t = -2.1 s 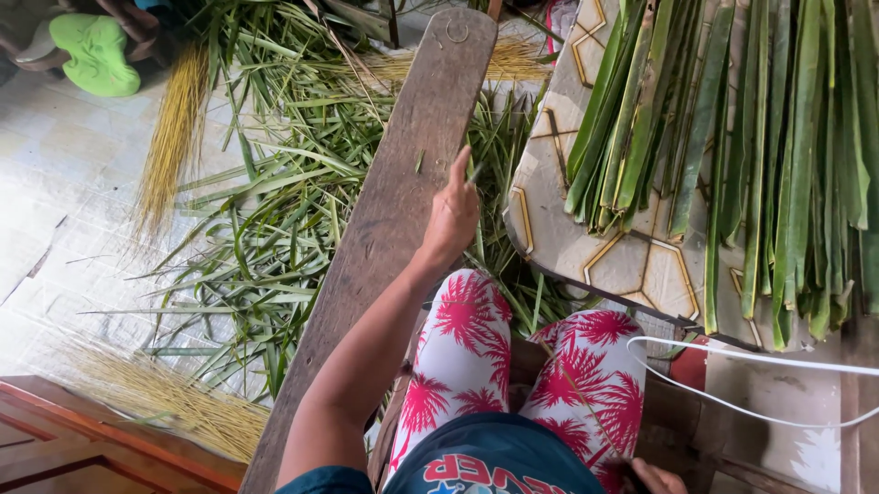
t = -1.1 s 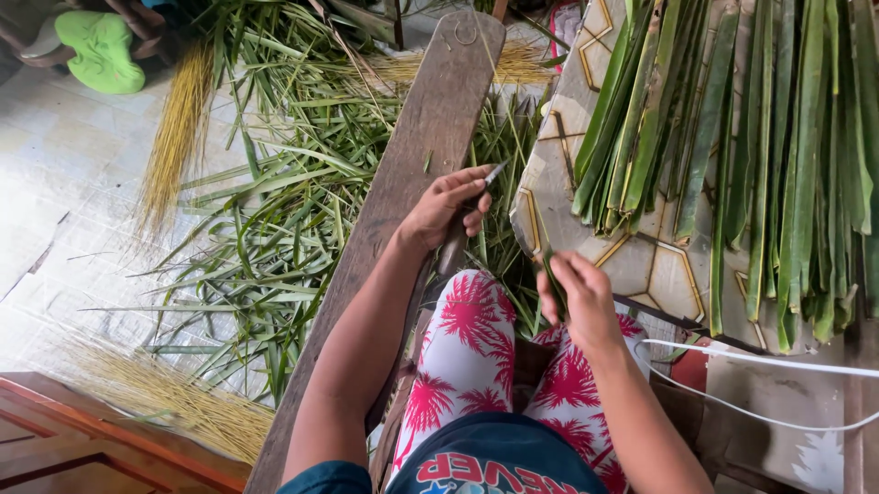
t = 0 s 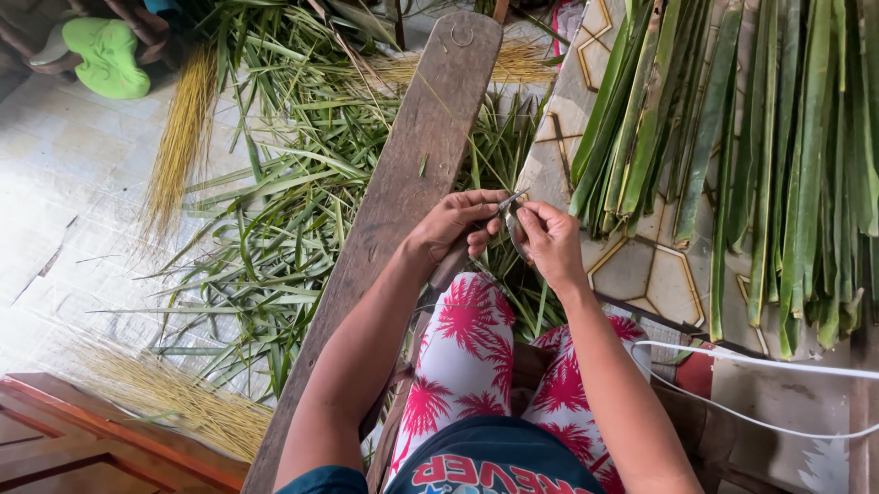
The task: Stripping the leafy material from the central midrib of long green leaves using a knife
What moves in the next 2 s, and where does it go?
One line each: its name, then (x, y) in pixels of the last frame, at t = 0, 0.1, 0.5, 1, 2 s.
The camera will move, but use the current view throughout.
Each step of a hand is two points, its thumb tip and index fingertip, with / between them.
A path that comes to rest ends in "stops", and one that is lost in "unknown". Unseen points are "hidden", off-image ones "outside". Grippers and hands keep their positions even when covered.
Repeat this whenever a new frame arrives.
thin palm leaf midrib: (505, 200) (504, 200) (502, 197) (509, 206) (543, 275)
right hand: (520, 210)/(512, 209) (520, 211)/(511, 209) (516, 212)/(508, 209) (528, 233)/(518, 231) (579, 339)/(567, 327)

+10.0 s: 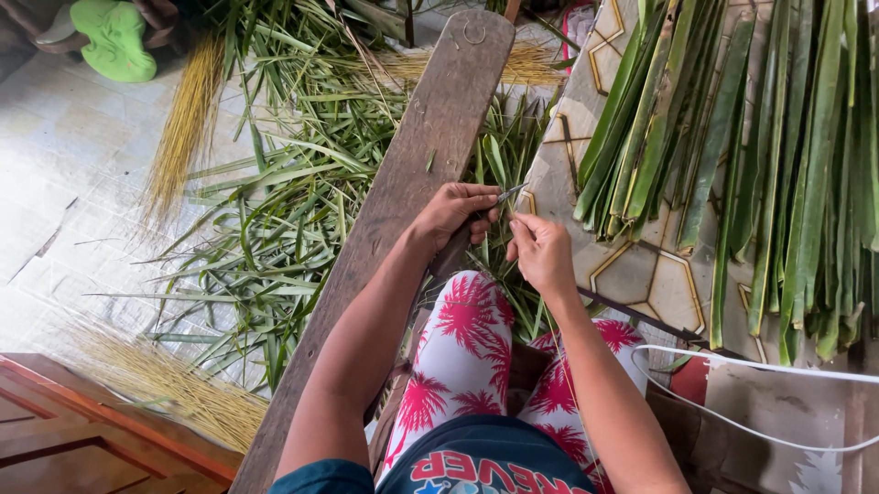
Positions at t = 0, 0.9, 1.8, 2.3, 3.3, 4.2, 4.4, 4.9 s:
thin palm leaf midrib: (514, 215) (528, 269) (517, 272) (542, 283) (528, 253) (553, 271) (535, 235) (520, 226)
left hand: (493, 197)/(503, 189) (491, 194)/(494, 180) (485, 184)/(488, 179) (480, 175)/(479, 159) (491, 192)/(501, 184) (483, 189)/(496, 175) (492, 200)/(507, 185) (487, 192)/(499, 183)
right hand: (516, 225)/(506, 218) (536, 279)/(522, 273) (521, 277)/(507, 270) (546, 281)/(531, 275) (523, 240)/(510, 241) (550, 265)/(541, 256) (528, 223)/(520, 220) (518, 227)/(505, 227)

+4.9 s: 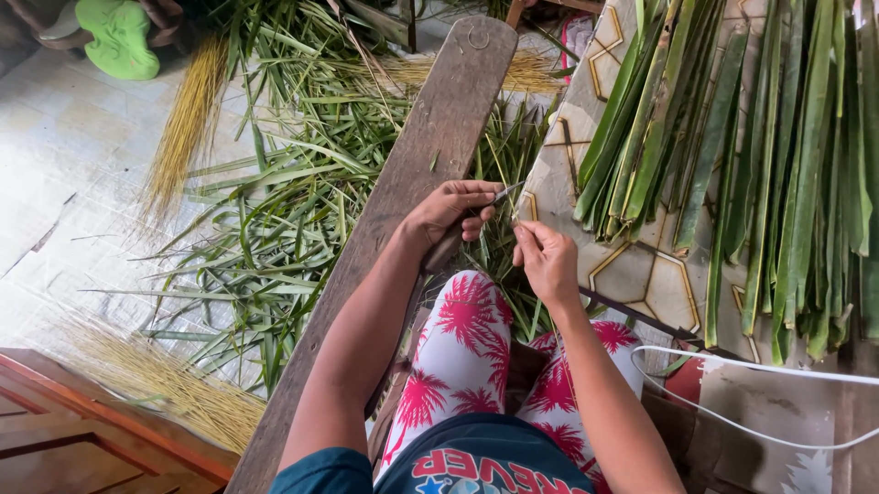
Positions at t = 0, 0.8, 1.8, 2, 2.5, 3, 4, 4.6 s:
small knife with dark handle: (468, 221) (469, 222) (461, 227) (469, 226) (514, 233) (357, 314) (138, 428) (146, 384)
thin palm leaf midrib: (521, 229) (529, 311) (535, 285) (535, 276) (541, 263) hidden hidden hidden
left hand: (489, 195)/(501, 187) (487, 187)/(495, 179) (471, 153)/(484, 194) (483, 152)/(489, 167) (530, 245)/(544, 234) (403, 154)/(399, 156) (154, 424)/(141, 438) (155, 363)/(153, 377)
right hand: (519, 230)/(507, 229) (532, 324)/(516, 320) (536, 298)/(527, 291) (536, 286)/(529, 281) (543, 280)/(537, 275) (546, 303)/(535, 298) (527, 329)/(518, 325) (514, 348)/(507, 342)

